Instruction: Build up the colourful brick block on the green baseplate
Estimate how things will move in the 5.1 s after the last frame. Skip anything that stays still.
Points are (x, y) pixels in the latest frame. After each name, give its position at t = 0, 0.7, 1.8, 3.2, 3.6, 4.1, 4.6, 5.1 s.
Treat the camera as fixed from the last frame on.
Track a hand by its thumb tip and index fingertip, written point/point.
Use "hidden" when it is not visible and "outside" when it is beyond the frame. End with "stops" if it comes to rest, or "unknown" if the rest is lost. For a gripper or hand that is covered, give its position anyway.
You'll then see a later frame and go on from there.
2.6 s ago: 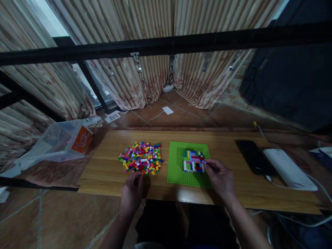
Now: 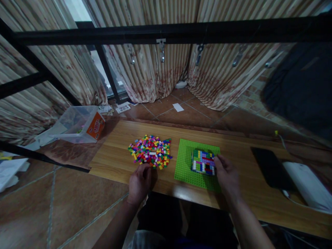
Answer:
small orange-yellow brick: hidden hidden (158, 173) (207, 163) (207, 162) (208, 162) (208, 162) hidden
right hand: (216, 158)/(216, 155) (213, 159)/(212, 155) (161, 174)/(159, 175) (210, 164)/(209, 164) (210, 163)/(208, 163) (210, 163)/(207, 164) (209, 162)/(207, 166) (214, 163)/(215, 159)

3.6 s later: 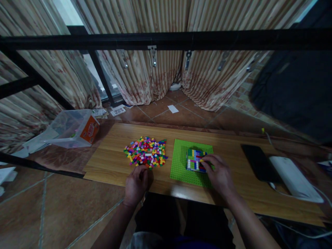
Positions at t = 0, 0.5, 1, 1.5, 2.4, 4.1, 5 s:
left hand: (146, 171)/(147, 170) (146, 171)/(147, 170) (146, 171)/(148, 169) (146, 171)/(147, 170) (146, 171)/(147, 169) (147, 171)/(148, 169) (143, 155)/(146, 153)
right hand: (203, 162)/(201, 161) (203, 161)/(201, 163) (202, 160)/(201, 165) (207, 161)/(208, 157) (202, 157)/(204, 152) unknown

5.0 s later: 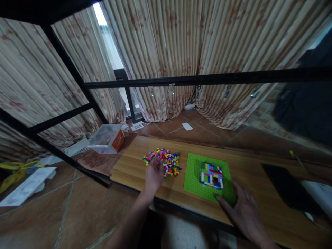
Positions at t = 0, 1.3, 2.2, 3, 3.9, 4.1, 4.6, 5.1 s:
small red brick: hidden hidden (209, 162) (225, 164) (210, 161) (207, 163) (208, 164) (212, 170)
left hand: (160, 165)/(162, 163) (178, 159)/(181, 159) (210, 163)/(209, 164) (204, 159)/(202, 160) (210, 159)/(208, 161) (208, 159)/(206, 161) (207, 160)/(206, 162) (202, 158)/(201, 160)
right hand: (219, 197)/(231, 182) (216, 179)/(215, 162) (211, 163)/(209, 164) (226, 164)/(223, 163) (213, 164)/(211, 163) (210, 165)/(207, 163) (211, 166)/(209, 164) (213, 171)/(213, 170)

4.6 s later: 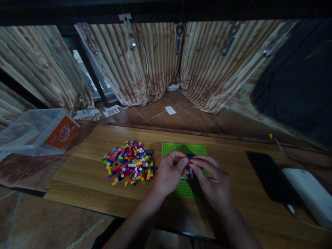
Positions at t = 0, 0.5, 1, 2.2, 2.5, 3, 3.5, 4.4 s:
small red brick: (189, 163) (194, 168) hidden hidden hidden hidden hidden hidden
small green brick: hidden hidden hidden (192, 162) (192, 163) (192, 165) (200, 167) (196, 169)
left hand: (188, 158)/(186, 160) (182, 155)/(180, 157) (184, 157)/(182, 159) (191, 165)/(193, 162) (191, 165)/(191, 163) (192, 165)/(195, 166) (177, 156)/(180, 154) (178, 160)/(181, 158)
right hand: (194, 166)/(190, 163) (195, 171)/(195, 169) (193, 169)/(195, 166) (195, 165)/(192, 163) (195, 166)/(193, 165) (194, 167)/(192, 165) (201, 170)/(199, 166) (196, 170)/(198, 168)

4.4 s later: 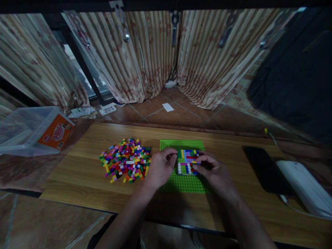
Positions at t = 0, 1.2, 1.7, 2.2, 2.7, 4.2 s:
small dark brick: hidden hidden (188, 156) (199, 157) (197, 164) (201, 157)
left hand: (176, 156)/(179, 154) (149, 149)/(151, 148) (189, 161)/(187, 152) (191, 160)/(188, 154) (184, 157)/(181, 154) (184, 158)/(183, 154)
right hand: (193, 165)/(195, 163) (201, 158)/(200, 156) (195, 162)/(188, 156) (202, 161)/(200, 157) (199, 168)/(197, 164) (201, 162)/(201, 159)

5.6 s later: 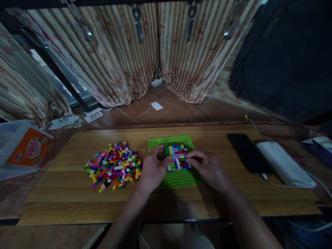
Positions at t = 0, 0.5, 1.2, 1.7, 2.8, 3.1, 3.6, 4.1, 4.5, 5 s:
small green brick: hidden hidden hidden hidden hidden hidden hidden (138, 170) (139, 168) (163, 153)
left hand: (171, 157)/(166, 147) (171, 157)/(167, 148) (166, 154)/(166, 146) (125, 143)/(126, 140) (101, 145)/(103, 142) (100, 146)/(102, 143) (123, 161)/(131, 154) (130, 164)/(136, 164) (129, 162)/(135, 160) (135, 159)/(140, 157)
right hand: (188, 160)/(185, 160) (186, 159)/(189, 159) (190, 152)/(189, 158) (161, 166)/(158, 166) (136, 182)/(139, 174) (141, 177)/(140, 175) (141, 176)/(140, 177) (142, 172)/(137, 169) (143, 170)/(138, 169) (166, 155)/(162, 151)

